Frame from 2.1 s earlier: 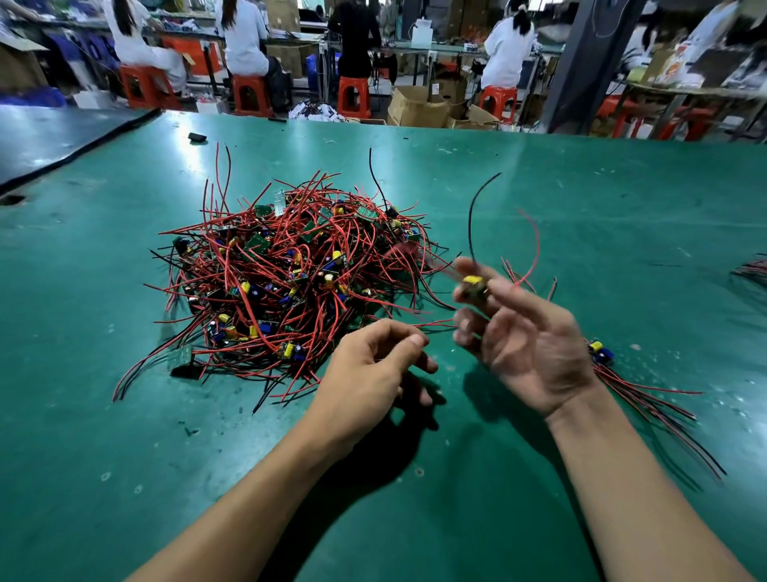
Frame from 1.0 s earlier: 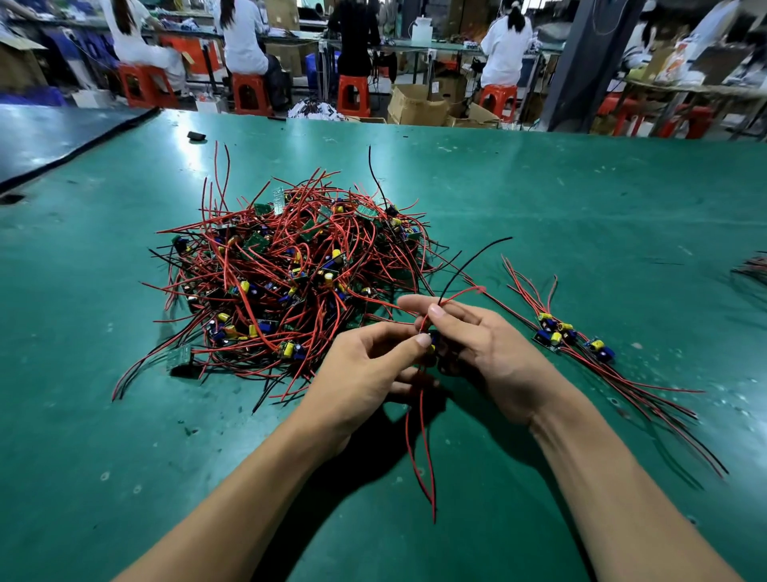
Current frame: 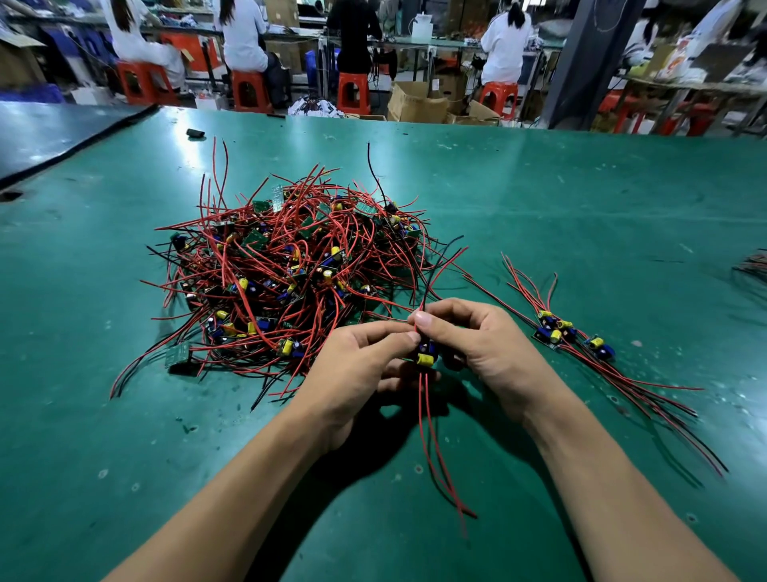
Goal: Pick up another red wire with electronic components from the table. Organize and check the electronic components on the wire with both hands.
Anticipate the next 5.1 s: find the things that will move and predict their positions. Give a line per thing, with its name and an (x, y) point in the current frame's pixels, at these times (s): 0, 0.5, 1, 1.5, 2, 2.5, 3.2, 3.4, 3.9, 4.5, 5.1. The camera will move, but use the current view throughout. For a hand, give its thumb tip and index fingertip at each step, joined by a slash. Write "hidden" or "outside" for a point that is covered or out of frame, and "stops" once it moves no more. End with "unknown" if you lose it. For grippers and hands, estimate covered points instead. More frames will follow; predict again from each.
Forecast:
small circuit board with red and black wires: (425, 354) (420, 371) (414, 363) (422, 367) (420, 372) (423, 378) (415, 378) (413, 369) (405, 363) stops
left hand: (415, 340)/(428, 339) (420, 353)/(429, 353) (416, 348)/(428, 350) (425, 349)/(435, 357) (425, 353)/(436, 357) (432, 361)/(440, 366) (421, 357)/(433, 360) (420, 344)/(431, 353) (419, 341)/(429, 342) (425, 352)/(431, 357) (423, 350)/(429, 355)
right hand: (415, 323)/(410, 323) (406, 332)/(401, 331) (409, 313)/(411, 323) (450, 286)/(448, 291) (460, 279)/(450, 290) (471, 275)/(465, 291) (459, 283)/(449, 291) (426, 306)/(405, 311) (407, 320)/(392, 327) (464, 284)/(451, 297) (490, 283)/(494, 295)

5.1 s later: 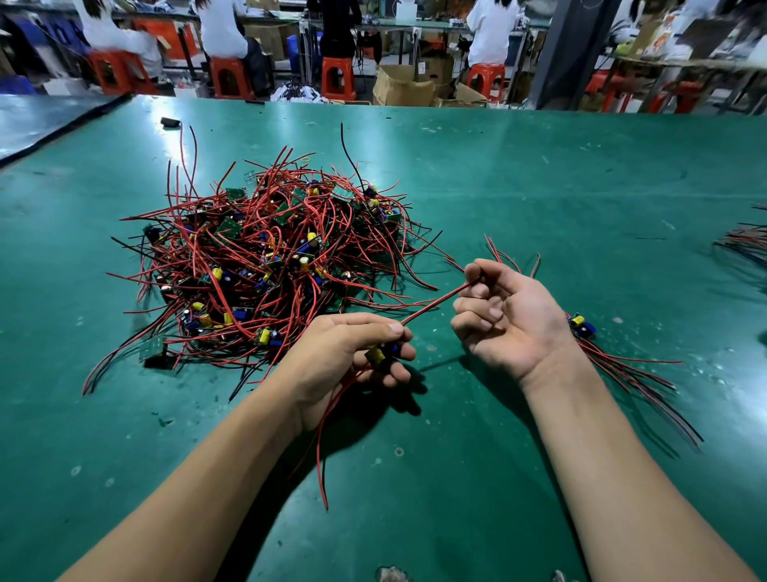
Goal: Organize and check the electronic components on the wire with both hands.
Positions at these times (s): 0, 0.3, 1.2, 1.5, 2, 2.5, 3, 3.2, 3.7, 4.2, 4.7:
small circuit board with red and black wires: (383, 352) (383, 350) (379, 334) (380, 321) (416, 280) (375, 273) (373, 316) (389, 347) (409, 338) (394, 338) (385, 337)
left hand: (402, 333)/(409, 339) (399, 329)/(407, 336) (391, 296)/(400, 311) (370, 284)/(395, 298) (366, 298)/(394, 292) (384, 285)/(398, 272) (390, 303)/(388, 314) (418, 339)/(374, 345) (410, 323)/(405, 325) (395, 323)/(411, 323) (393, 319)/(409, 326)
right hand: (469, 263)/(472, 275) (466, 263)/(468, 276) (384, 328)/(374, 313) (416, 277)/(401, 289) (463, 248)/(434, 252) (430, 261)/(393, 268) (405, 300)/(399, 304) (393, 283)/(370, 305) (392, 300)/(396, 302) (382, 307)/(375, 307) (381, 293)/(369, 307)

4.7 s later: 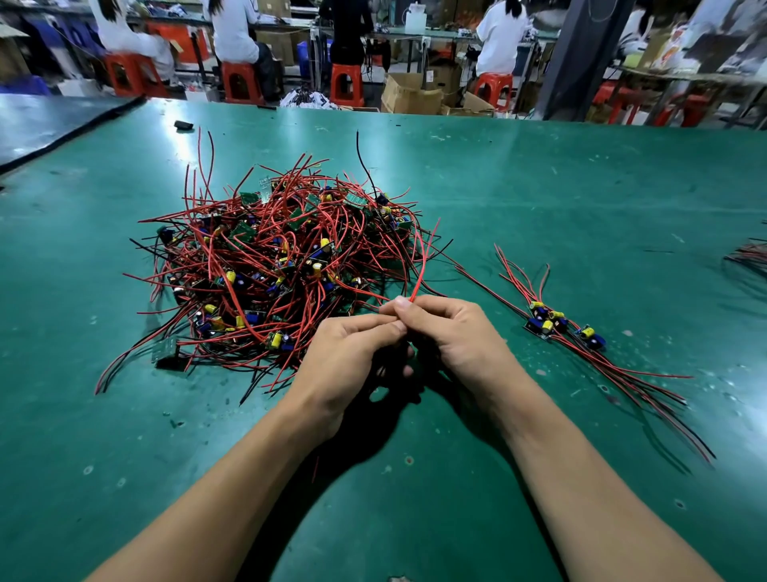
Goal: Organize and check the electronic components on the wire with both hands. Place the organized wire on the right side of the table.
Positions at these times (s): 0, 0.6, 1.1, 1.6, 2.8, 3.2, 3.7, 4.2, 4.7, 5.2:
small circuit board with red and black wires: (395, 346) (386, 347) (397, 352) (405, 356) (391, 347) (391, 345) (393, 368) (387, 304) (502, 313) (531, 315)
left hand: (404, 328)/(420, 335) (414, 336)/(424, 346) (412, 341)/(423, 349) (410, 343)/(421, 353) (403, 337)/(413, 347) (405, 339)/(416, 348) (418, 351)/(425, 369) (377, 278)/(421, 287) (359, 324)/(357, 301) (354, 330)/(357, 306)
right hand: (393, 301)/(380, 315) (436, 271)/(439, 287) (467, 260)/(449, 276) (475, 262)/(476, 276) (498, 267)/(479, 285) (399, 301)/(386, 323) (479, 264)/(447, 295) (385, 312)/(394, 284) (489, 319)/(495, 302) (464, 311)/(471, 309)

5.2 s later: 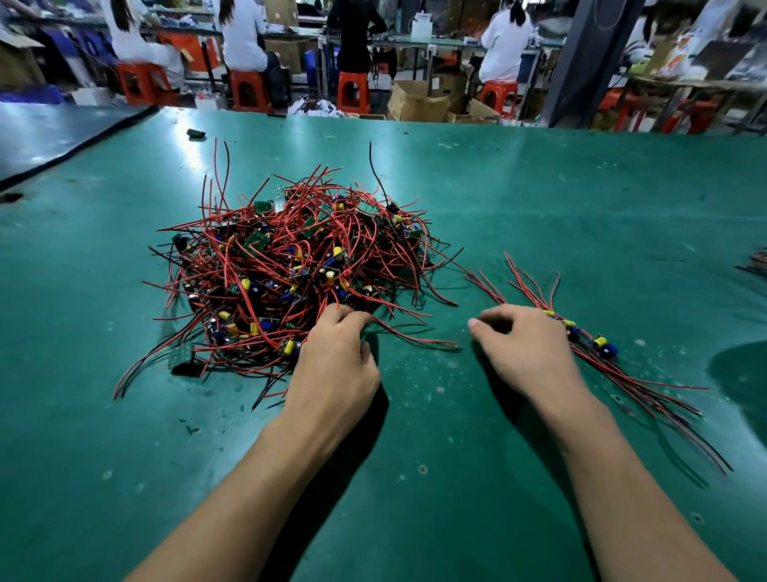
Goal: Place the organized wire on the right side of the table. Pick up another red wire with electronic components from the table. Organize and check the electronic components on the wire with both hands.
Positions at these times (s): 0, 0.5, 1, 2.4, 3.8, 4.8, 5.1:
small circuit board with red and black wires: (362, 326) (373, 334) (391, 344) (443, 331) (410, 348) (407, 363) (413, 364)
left hand: (366, 337)/(369, 314) (363, 341)/(380, 311) (403, 347)/(391, 310) (439, 333)/(442, 339) (418, 331)/(432, 339) (426, 341)/(433, 352) (428, 344)/(436, 355)
right hand: (475, 319)/(481, 317) (439, 318)/(437, 313) (436, 318)/(433, 318) (425, 302)/(415, 316) (409, 306)/(402, 320) (485, 270)/(469, 286) (489, 270)/(479, 288)

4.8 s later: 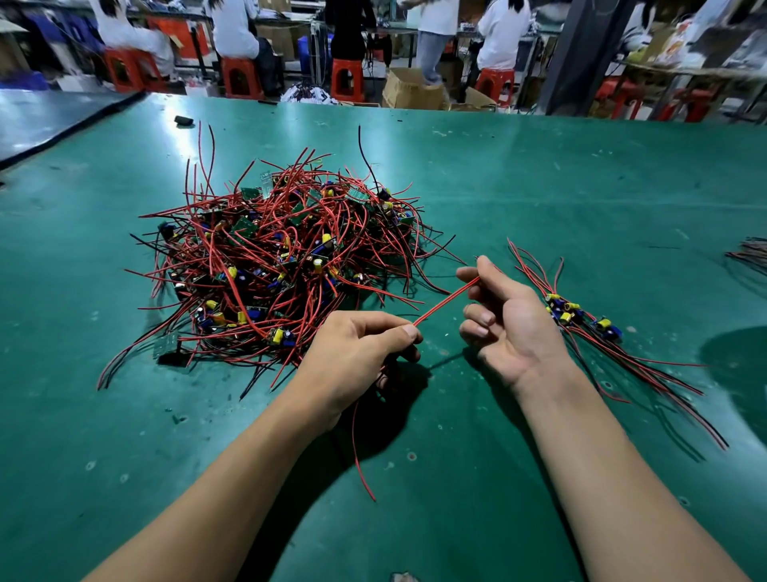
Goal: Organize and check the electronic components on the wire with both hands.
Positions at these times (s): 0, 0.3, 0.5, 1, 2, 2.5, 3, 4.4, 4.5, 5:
small circuit board with red and black wires: (398, 352) (403, 353) (402, 353) (392, 342) (403, 358) (392, 334) (408, 314) (417, 347) (410, 348) (408, 356)
left hand: (417, 329)/(424, 341) (419, 332)/(426, 344) (420, 336)/(427, 345) (402, 323)/(420, 325) (420, 339)/(431, 353) (405, 312)/(402, 296) (385, 278)/(417, 288) (413, 330)/(425, 338) (412, 329)/(427, 338) (408, 338)/(421, 350)
right hand: (477, 257)/(461, 273) (481, 257)/(471, 276) (479, 260)/(472, 280) (392, 310)/(375, 316) (483, 256)/(482, 278) (409, 303)/(400, 314) (415, 310)/(406, 297) (408, 321)/(395, 313) (405, 321)/(403, 317) (391, 312)/(398, 322)

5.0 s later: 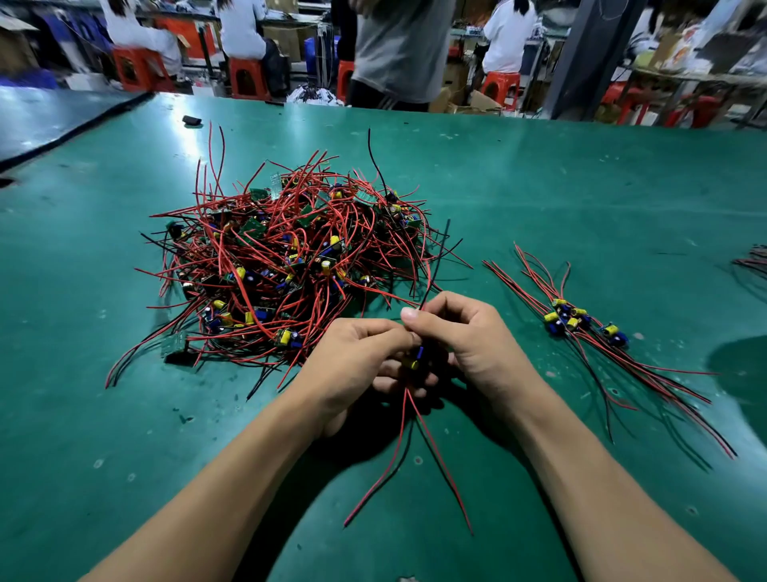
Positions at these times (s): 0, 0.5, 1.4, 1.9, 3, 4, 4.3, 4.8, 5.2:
small circuit board with red and black wires: (416, 359) (411, 356) (416, 363) (414, 372) (404, 359) (404, 352) (410, 355) (399, 363) (403, 368)
left hand: (417, 341)/(430, 353) (417, 340)/(426, 355) (429, 350)/(438, 363) (425, 359)/(434, 371) (413, 343)/(418, 347) (415, 334)/(422, 343) (421, 340)/(426, 347) (409, 349)/(413, 360) (415, 356)/(419, 367)
right hand: (400, 315)/(406, 324) (411, 304)/(406, 328) (462, 267)/(466, 288) (474, 259)/(469, 287) (401, 314)/(410, 335) (427, 286)/(422, 296) (455, 271)/(464, 280) (460, 275)/(473, 283) (472, 271)/(479, 288)

